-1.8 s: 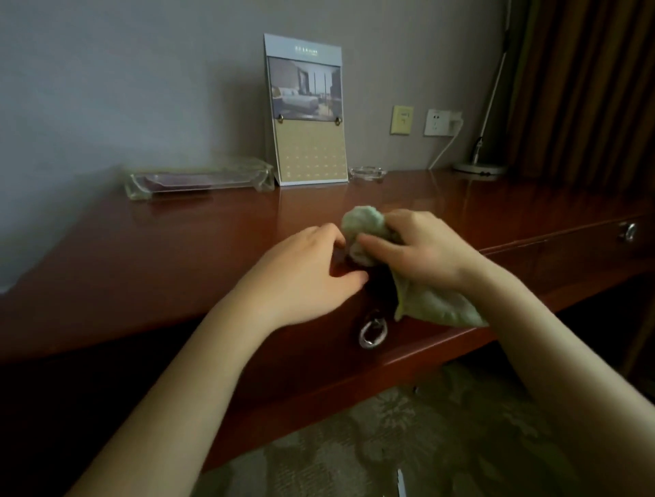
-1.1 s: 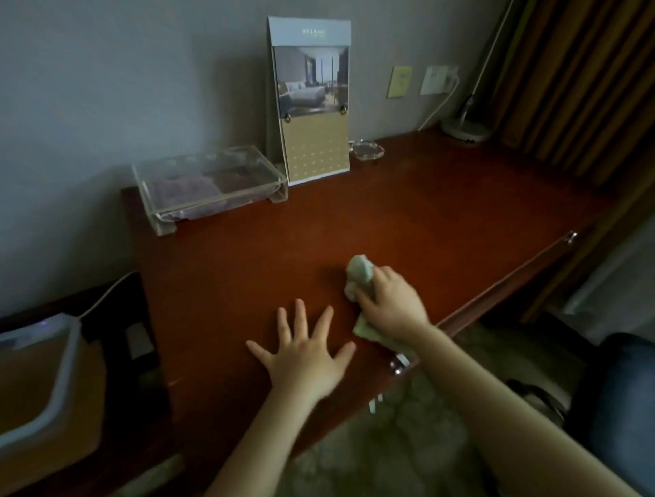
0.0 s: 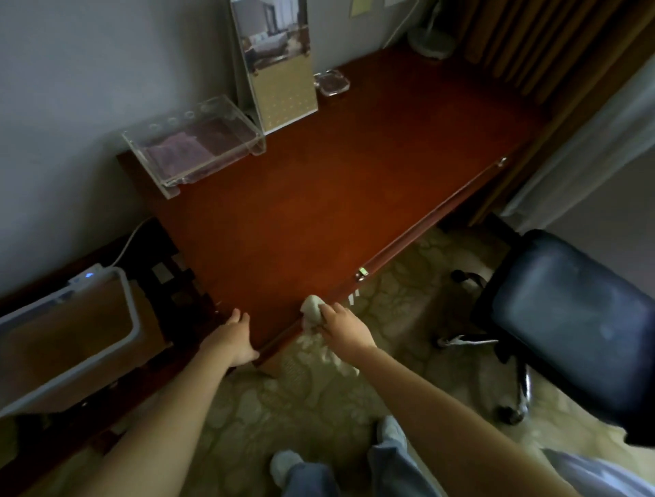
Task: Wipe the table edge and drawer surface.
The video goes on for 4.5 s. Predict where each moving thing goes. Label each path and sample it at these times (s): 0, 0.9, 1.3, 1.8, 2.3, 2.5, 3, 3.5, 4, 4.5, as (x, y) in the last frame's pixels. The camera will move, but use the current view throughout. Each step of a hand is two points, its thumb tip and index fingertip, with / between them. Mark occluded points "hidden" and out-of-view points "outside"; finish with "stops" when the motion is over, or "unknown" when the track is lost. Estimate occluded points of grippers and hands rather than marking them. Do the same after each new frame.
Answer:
light green cleaning cloth: (316, 318) (609, 282) (500, 189) (459, 170) (496, 138) (512, 129) (485, 148) (493, 121) (443, 163) (474, 194)
left hand: (260, 348)/(244, 307) (441, 234)/(423, 225) (422, 209)/(411, 187) (410, 186)/(399, 161) (417, 176)/(396, 151) (418, 180)/(392, 154) (437, 169)/(403, 145) (438, 169)/(403, 146) (428, 191)/(398, 155) (409, 192)/(396, 162)
right hand: (322, 326)/(320, 310) (628, 269)/(612, 270) (499, 178)/(501, 174) (442, 165)/(441, 156) (483, 132)/(482, 119) (497, 121)/(496, 111) (479, 157)/(465, 137) (474, 115)/(478, 102) (436, 174)/(416, 154) (468, 179)/(466, 169)

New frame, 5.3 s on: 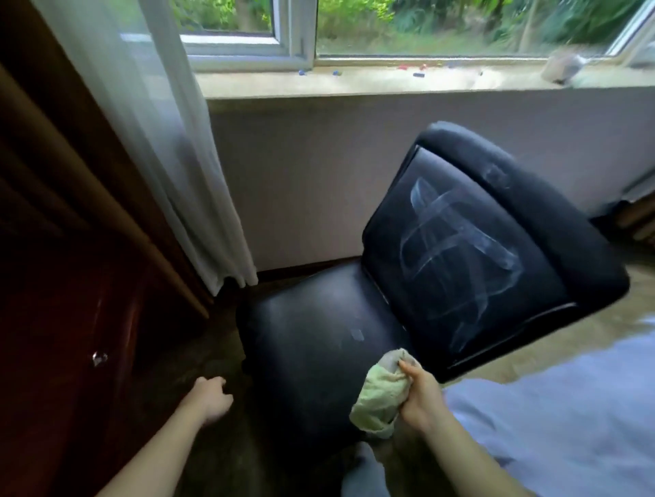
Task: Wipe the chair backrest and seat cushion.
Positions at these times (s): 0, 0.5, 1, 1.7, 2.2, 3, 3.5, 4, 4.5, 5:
light green cleaning cloth: (383, 394) (488, 258) (598, 245) (575, 251) (539, 223) (555, 230) (549, 219) (491, 171) (379, 128) (350, 130)
black leather swivel chair: (404, 302) (404, 302) (404, 302) (425, 263) (449, 261) (454, 249) (443, 238) (391, 224) (359, 213) (341, 207)
left hand: (230, 392)/(222, 376) (362, 310)/(355, 305) (320, 244)/(323, 248) (452, 189)/(461, 191) (487, 181)/(497, 181) (444, 182)/(451, 178) (417, 140)/(432, 115) (329, 130)/(342, 102) (286, 117)/(299, 111) (286, 125)/(287, 114)
right hand: (395, 365)/(391, 357) (501, 237)/(489, 220) (619, 224)/outside (591, 241)/(629, 220) (536, 206)/(548, 186) (550, 209)/(563, 190) (553, 204)/(566, 183) (500, 140)/(505, 151) (352, 109)/(359, 112) (339, 118)/(343, 108)

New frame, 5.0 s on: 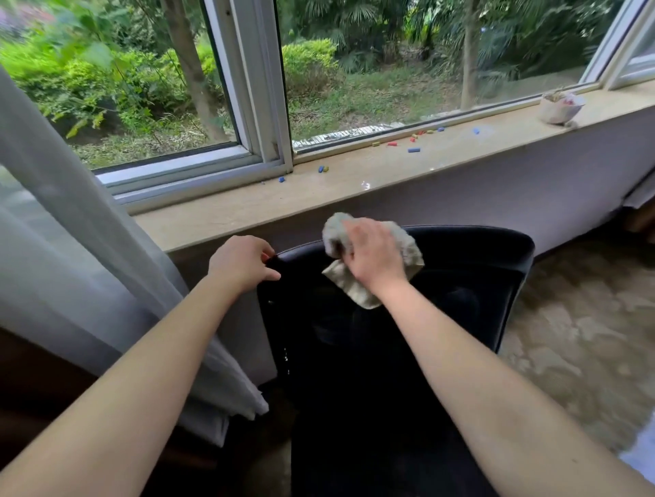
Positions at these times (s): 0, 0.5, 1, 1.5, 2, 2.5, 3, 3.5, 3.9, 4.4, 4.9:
light green cleaning cloth: (366, 259) (493, 255) (335, 261) (542, 268) (445, 239) (346, 248) (563, 280) (619, 305) (623, 308) outside (632, 308)
black leather swivel chair: (384, 379) (394, 371) (389, 372) (402, 374) (400, 378) (398, 379) (417, 379) (436, 386) (439, 387) (469, 402) (462, 396)
left hand: (279, 274)/(276, 254) (295, 257)/(296, 248) (282, 251)/(287, 256) (292, 251)/(298, 248) (295, 256)/(303, 235) (283, 278)/(273, 230) (342, 267)/(331, 229) (395, 252)/(400, 207) (435, 256)/(463, 214) (473, 263)/(505, 225) (457, 270)/(481, 227)
right hand: (349, 249)/(348, 229) (480, 231)/(491, 227) (316, 265)/(314, 231) (538, 264)/(562, 236) (410, 236)/(404, 214) (329, 247)/(312, 226) (569, 270)/(571, 244) (620, 296)/(632, 269) (628, 292)/(629, 266) outside (592, 293)/(605, 264)

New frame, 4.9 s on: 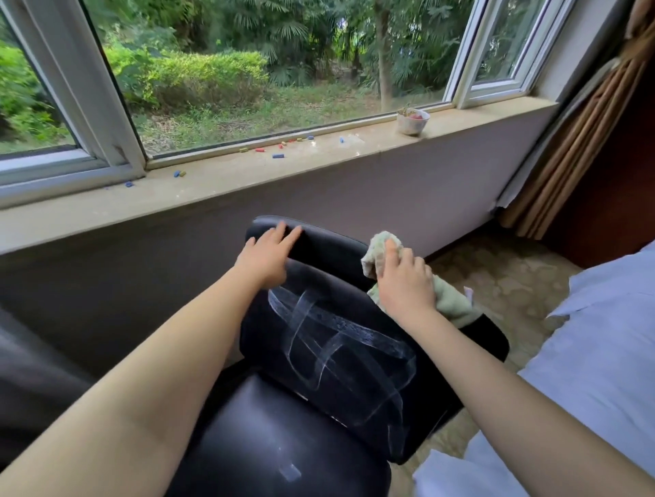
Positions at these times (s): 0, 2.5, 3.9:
light green cleaning cloth: (411, 285) (375, 348) (436, 347)
black leather swivel chair: (312, 384) (350, 413) (369, 417)
left hand: (277, 264)/(298, 223) (363, 292)/(393, 257) (377, 280)/(401, 252)
right hand: (384, 275)/(394, 249) (371, 366)/(352, 334) (437, 381)/(419, 333)

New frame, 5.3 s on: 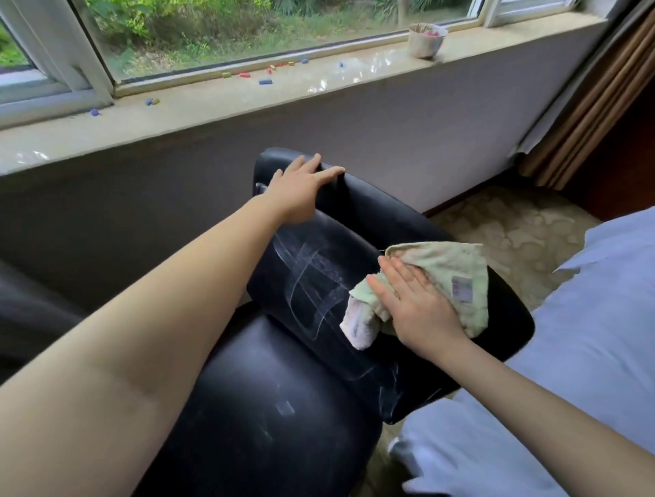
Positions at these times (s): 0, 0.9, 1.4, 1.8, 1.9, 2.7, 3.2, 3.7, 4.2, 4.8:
light green cleaning cloth: (420, 293) (392, 351) (309, 222) (350, 297) (363, 325) (352, 294) (294, 246) (382, 369) (292, 258) (364, 360)
black leather swivel chair: (322, 343) (303, 330) (313, 325) (316, 333) (313, 335) (314, 342) (311, 325) (307, 333) (296, 327) (294, 323)
left hand: (299, 201)/(338, 166) (309, 188)/(338, 162) (312, 185)/(342, 161) (323, 190)/(355, 167) (320, 192)/(353, 167) (314, 197)/(344, 165) (301, 187)/(335, 163) (302, 195)/(337, 158) (271, 172)/(308, 145) (277, 178)/(311, 152)
right hand: (398, 299)/(377, 272) (389, 354)/(359, 337) (281, 221)/(283, 215) (344, 320)/(324, 289) (351, 335)/(329, 311) (372, 287)/(357, 261) (302, 256)/(288, 244) (393, 374)/(386, 359) (287, 236)/(296, 246) (377, 377)/(373, 370)

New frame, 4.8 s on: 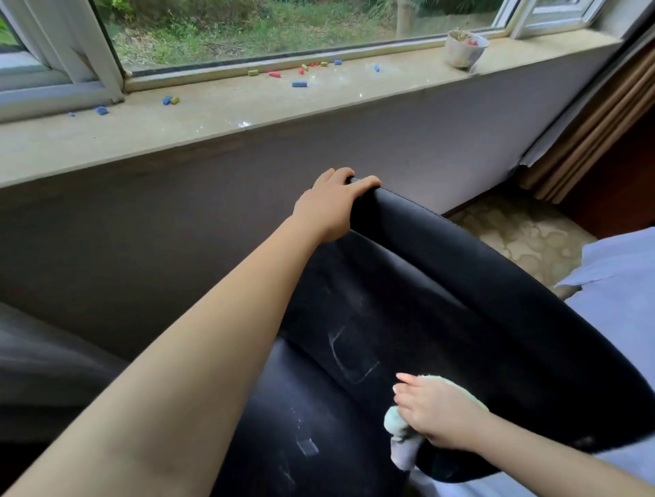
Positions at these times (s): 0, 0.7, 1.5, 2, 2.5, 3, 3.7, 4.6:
light green cleaning cloth: (420, 412) (409, 287) (356, 307) (431, 396) (348, 296) (409, 344) (408, 411) (524, 471)
black leather swivel chair: (356, 381) (355, 386) (365, 382) (361, 385) (361, 386) (362, 391) (371, 396) (377, 407)
left hand: (333, 207)/(375, 179) (330, 212)/(365, 178) (336, 202)/(369, 175) (334, 206)/(363, 180) (334, 203)/(366, 178) (352, 205)/(382, 186) (365, 214)/(400, 191) (363, 220)/(393, 192)
right hand: (436, 433)/(432, 426) (406, 301)/(395, 268) (362, 308)/(369, 313) (420, 391)/(431, 397) (349, 301)/(350, 300) (412, 355)/(408, 349) (404, 457)/(399, 427) (515, 484)/(494, 464)

